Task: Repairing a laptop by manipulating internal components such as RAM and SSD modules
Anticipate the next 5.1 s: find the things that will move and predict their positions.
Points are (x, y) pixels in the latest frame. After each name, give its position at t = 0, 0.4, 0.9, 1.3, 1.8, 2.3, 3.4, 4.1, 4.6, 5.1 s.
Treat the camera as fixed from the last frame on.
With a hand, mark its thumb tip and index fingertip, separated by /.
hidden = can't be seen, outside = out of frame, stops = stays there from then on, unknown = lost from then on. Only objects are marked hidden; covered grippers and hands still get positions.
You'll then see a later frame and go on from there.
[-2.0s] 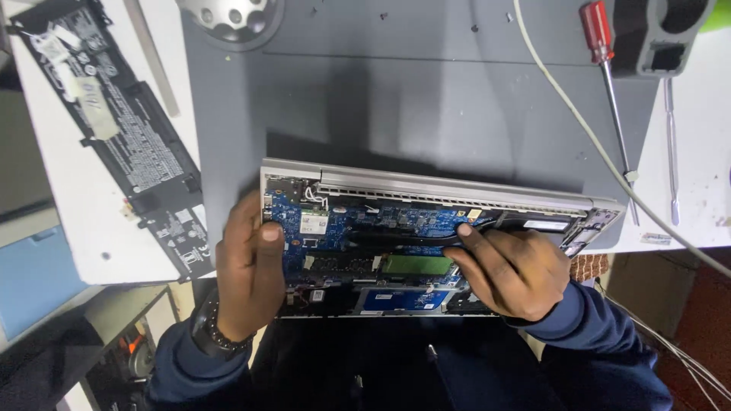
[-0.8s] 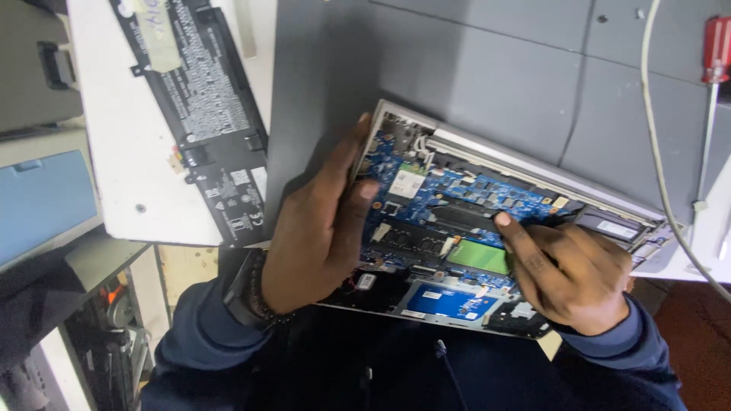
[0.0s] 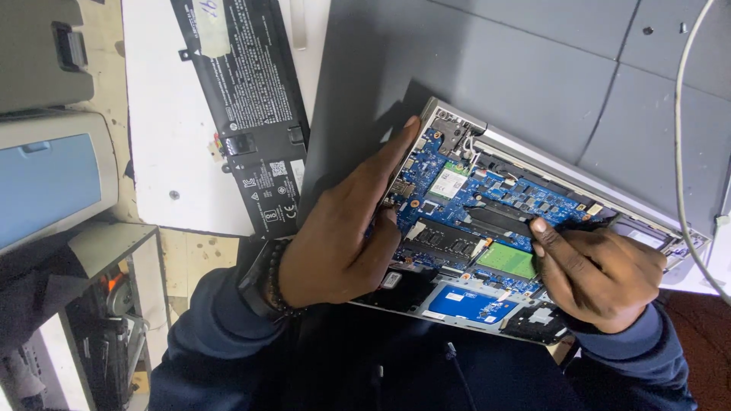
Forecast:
open silver laptop with exposed motherboard: (508, 232) (509, 233) (503, 234) (499, 234) (491, 237) (511, 232) (520, 234) (514, 216) (534, 228) (521, 227)
left hand: (401, 213)/(412, 128) (399, 220)/(410, 133) (385, 226)/(406, 139) (378, 225)/(393, 134) (369, 227)/(392, 142) (384, 212)/(384, 110) (406, 191)/(409, 134) (409, 174)/(424, 126) (419, 172)/(427, 115) (414, 175)/(412, 113)
right hand: (539, 237)/(539, 224) (541, 238)/(541, 224) (542, 237)/(543, 224) (544, 240)/(549, 225) (544, 238)/(552, 219) (565, 233)/(582, 205) (550, 260)/(565, 206) (581, 320)/(587, 308) (603, 328)/(592, 324) (595, 303)/(586, 314)

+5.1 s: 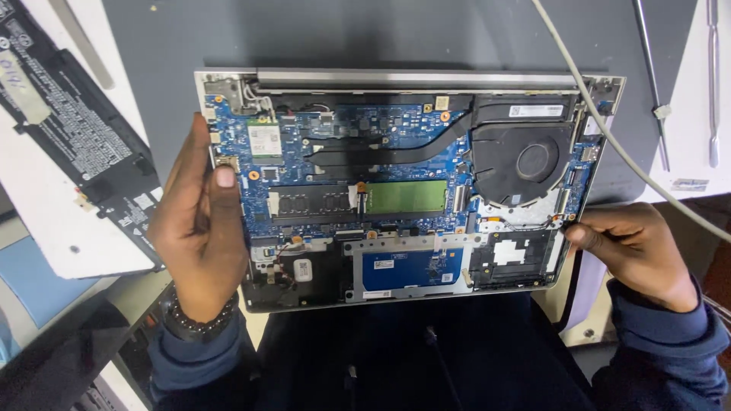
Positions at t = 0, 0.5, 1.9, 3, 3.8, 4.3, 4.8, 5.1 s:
left hand: (224, 177)/(194, 129) (223, 180)/(189, 135) (224, 180)/(190, 140) (225, 179)/(189, 139) (223, 183)/(180, 140) (226, 181)/(182, 139) (222, 181)/(181, 138) (226, 185)/(187, 138)

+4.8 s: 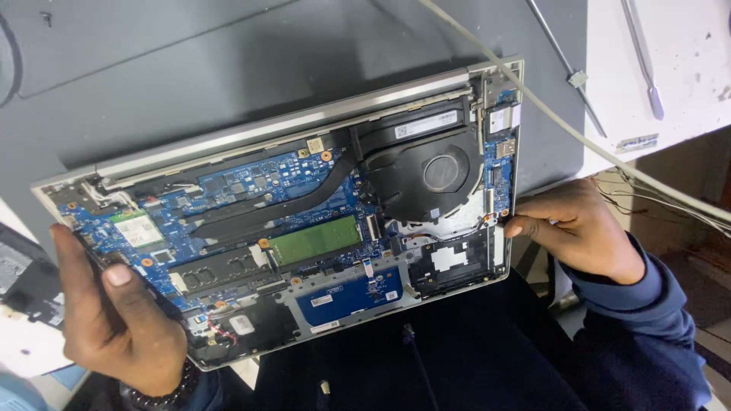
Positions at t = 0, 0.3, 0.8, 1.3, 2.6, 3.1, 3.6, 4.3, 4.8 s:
open silver laptop with exposed motherboard: (313, 220) (319, 223) (333, 244) (350, 208) hidden hidden (380, 132) (334, 261) (332, 258)
left hand: (114, 269)/(54, 239) (118, 273)/(54, 242) (84, 288)/(14, 220) outside outside outside outside (247, 391)/(181, 369) (257, 352)/(164, 354)

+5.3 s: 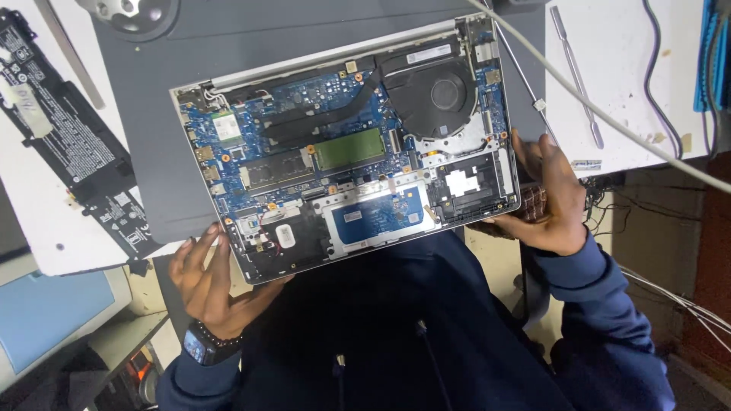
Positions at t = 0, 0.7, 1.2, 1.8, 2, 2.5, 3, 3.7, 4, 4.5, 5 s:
open silver laptop with exposed motherboard: (352, 151) (349, 141) (368, 152) (380, 146) (381, 144) (350, 154) (377, 142) (407, 140) (404, 147) (401, 149) (395, 155)
left hand: (285, 272)/(222, 242) (267, 267)/(215, 227) (285, 283)/(229, 242) (291, 280)/(234, 238) (292, 281)/(234, 236) (253, 306)/(212, 260) (292, 287)/(264, 251) (286, 241)/(266, 219) (268, 216)/(265, 207) (295, 186)/(275, 162) (308, 184)/(292, 167)
right hand: (489, 211)/(550, 137) (485, 210)/(517, 146) (494, 179)/(522, 145) (527, 183)/(536, 135) (543, 187)/(540, 138) (500, 226)/(514, 145) (519, 208)/(566, 150) (514, 211)/(555, 160) (515, 214)/(556, 164) (510, 216)/(551, 160) (505, 214)/(544, 160)

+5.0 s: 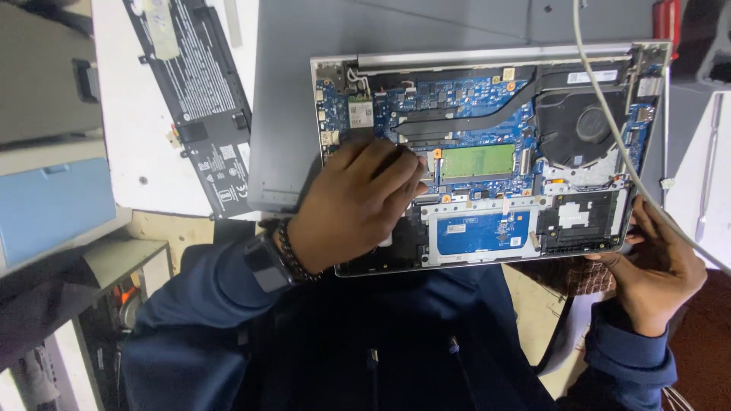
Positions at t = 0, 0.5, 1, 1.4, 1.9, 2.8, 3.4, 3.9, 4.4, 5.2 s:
RAM module with black cover: (427, 164) (427, 164) (427, 164) (427, 164) (427, 164) (400, 166) stops
left hand: (427, 186)/(418, 167) (425, 190)/(431, 163) (427, 185)/(428, 163) (411, 194)/(416, 169) (408, 213)/(401, 165) (360, 160)/(351, 164) (347, 146)/(341, 158) (353, 160)/(351, 162) (347, 151)/(347, 151) (345, 155)/(344, 161)
right hand: (588, 246)/(650, 201) (586, 247)/(649, 205) (585, 249)/(646, 206) (596, 262)/(670, 210) (453, 215)/(452, 162) (451, 173)/(451, 171) (467, 151)/(448, 165) (474, 147)/(447, 165) (470, 147)/(446, 166) (450, 161)/(452, 161)

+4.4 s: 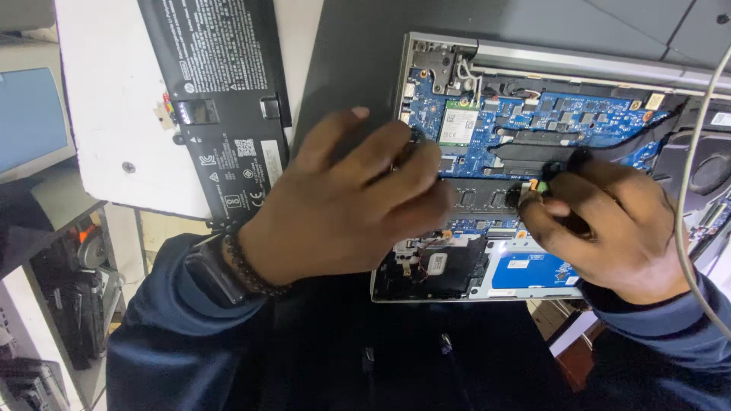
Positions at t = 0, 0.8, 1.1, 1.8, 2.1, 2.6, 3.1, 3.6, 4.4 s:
RAM module with black cover: (482, 196) (484, 195) (482, 196) (480, 194) (489, 200) (517, 213) (585, 308) (567, 303) (568, 311)
left hand: (439, 188)/(441, 189) (432, 189)/(434, 201) (441, 191)/(441, 199) (426, 200)/(434, 202) (471, 240)/(454, 178) (504, 249)/(493, 228) (540, 397)/(581, 377) (556, 352)/(547, 335) (563, 361)/(559, 330)
right hand: (571, 190)/(530, 202) (537, 199)/(542, 201) (553, 187)/(534, 201) (565, 204)/(553, 195) (540, 225)/(542, 184) (577, 204)/(575, 208) (592, 325)/(569, 303) (559, 317)/(577, 281) (573, 329)/(568, 313)

